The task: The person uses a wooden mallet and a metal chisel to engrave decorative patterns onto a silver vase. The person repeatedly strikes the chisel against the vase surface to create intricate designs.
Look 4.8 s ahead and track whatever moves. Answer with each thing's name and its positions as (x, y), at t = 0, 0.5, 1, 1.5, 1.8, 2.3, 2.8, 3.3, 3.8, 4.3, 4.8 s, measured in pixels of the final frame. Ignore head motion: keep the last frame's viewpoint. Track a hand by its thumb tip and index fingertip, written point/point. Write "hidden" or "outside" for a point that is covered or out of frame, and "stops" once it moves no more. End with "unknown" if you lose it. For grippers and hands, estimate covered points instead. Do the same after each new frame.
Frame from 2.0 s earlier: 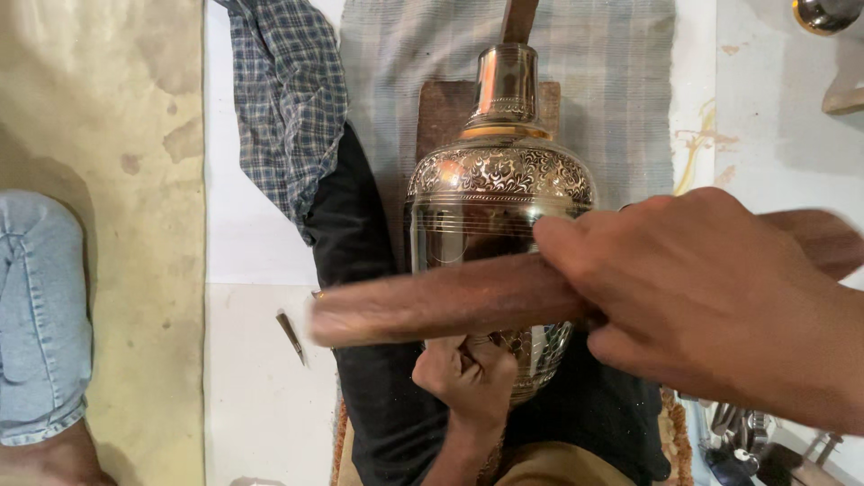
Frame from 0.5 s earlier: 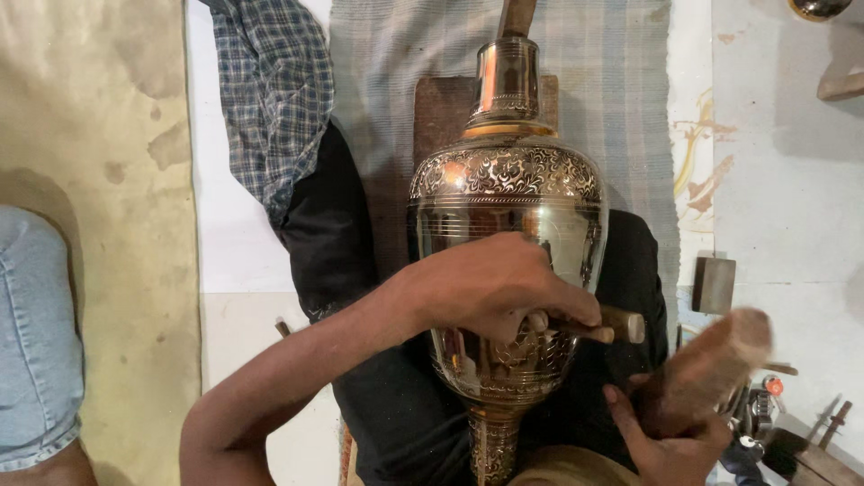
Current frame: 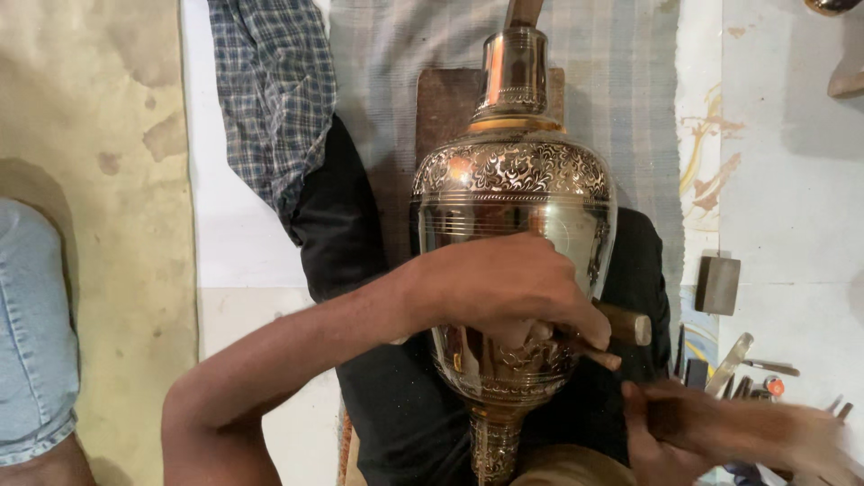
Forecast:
wooden mallet stick: (743, 432) (660, 312) (593, 257) (657, 293) (766, 361) (680, 374) (693, 414) (695, 332) (587, 272) (559, 243) (727, 286)
small metal chisel: (591, 351) (554, 301) (499, 300) (580, 301) (583, 314) (586, 344) (583, 358) (572, 320) (511, 309) (467, 280) (565, 302)
left hand: (542, 331)/(597, 342) (505, 313)/(576, 291) (474, 301)/(493, 281) (519, 306)/(587, 280) (524, 299)/(600, 299) (552, 322)/(576, 336) (545, 329)/(562, 341) (515, 312)/(583, 308) (478, 305)/(503, 279) (481, 295)/(476, 276) (516, 312)/(570, 284)
right hand: (629, 388)/(644, 394) (672, 364)/(679, 334) (717, 314)/(686, 274) (597, 375)/(611, 356) (641, 376)/(663, 368) (615, 364)/(633, 365) (637, 390)/(654, 384) (644, 367)/(662, 358) (673, 322)/(658, 283) (612, 313)/(609, 279) (629, 354)/(643, 342)

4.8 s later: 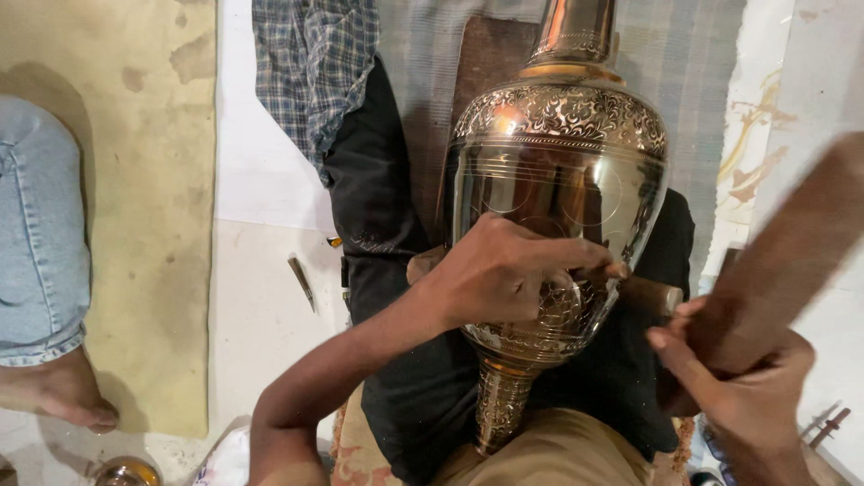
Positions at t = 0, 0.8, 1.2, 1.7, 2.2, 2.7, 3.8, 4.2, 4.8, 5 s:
wooden mallet stick: (776, 270) (745, 423) (667, 361) (661, 228) (586, 238) (682, 154) (682, 348) (599, 276) (597, 255) (558, 236)
small metal chisel: (601, 273) (599, 317) (593, 312) (545, 267) (504, 277) (553, 266) (590, 311) (564, 301) (526, 287) (514, 282)
left hand: (545, 280)/(611, 253) (546, 278)/(611, 302) (533, 284)/(607, 292) (508, 262)/(536, 256) (494, 265)/(502, 240) (515, 267)/(550, 245) (546, 308)/(594, 295) (492, 281)/(519, 269) (481, 278)/(491, 278) (492, 269)/(508, 260)
right hand: (657, 332)/(673, 321) (626, 345)/(640, 340) (634, 361)/(655, 351) (698, 331)/(688, 282) (699, 294)/(689, 255) (644, 292)/(652, 267) (653, 355)/(672, 337) (678, 336)/(671, 280) (665, 281)/(653, 242) (659, 297)/(641, 252)

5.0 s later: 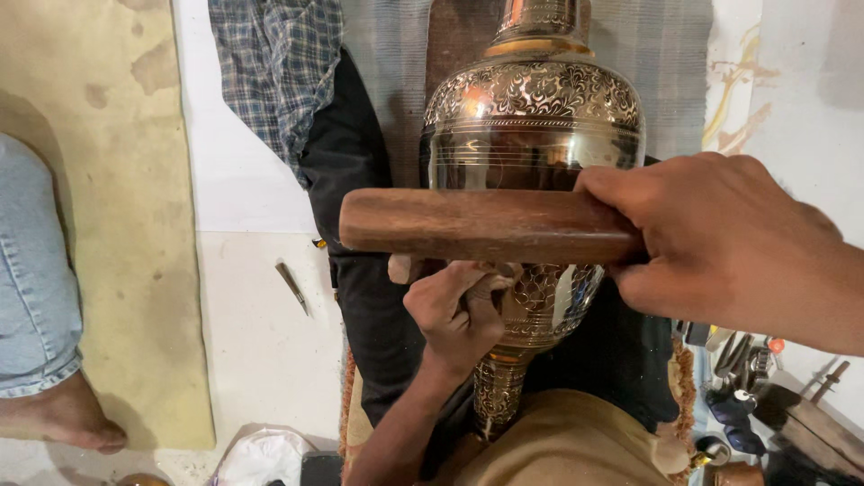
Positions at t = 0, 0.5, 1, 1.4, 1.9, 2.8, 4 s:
wooden mallet stick: (540, 227) (588, 262) (630, 301) (752, 367) (545, 251) (517, 200) (654, 308)
small metal chisel: (499, 277) (510, 284) (520, 290) (564, 304) (540, 294) (502, 277) (561, 305)
left hand: (477, 266)/(492, 255) (484, 278)/(503, 263) (515, 295)/(545, 274) (527, 301)/(570, 280) (474, 283)/(491, 271) (479, 279)/(496, 267) (514, 307)/(552, 294)
right hand: (644, 281)/(624, 237) (683, 315)/(665, 259) (669, 354)/(678, 308) (669, 359)/(689, 319) (662, 305)/(637, 252) (576, 285)/(556, 237) (658, 348)/(668, 318)

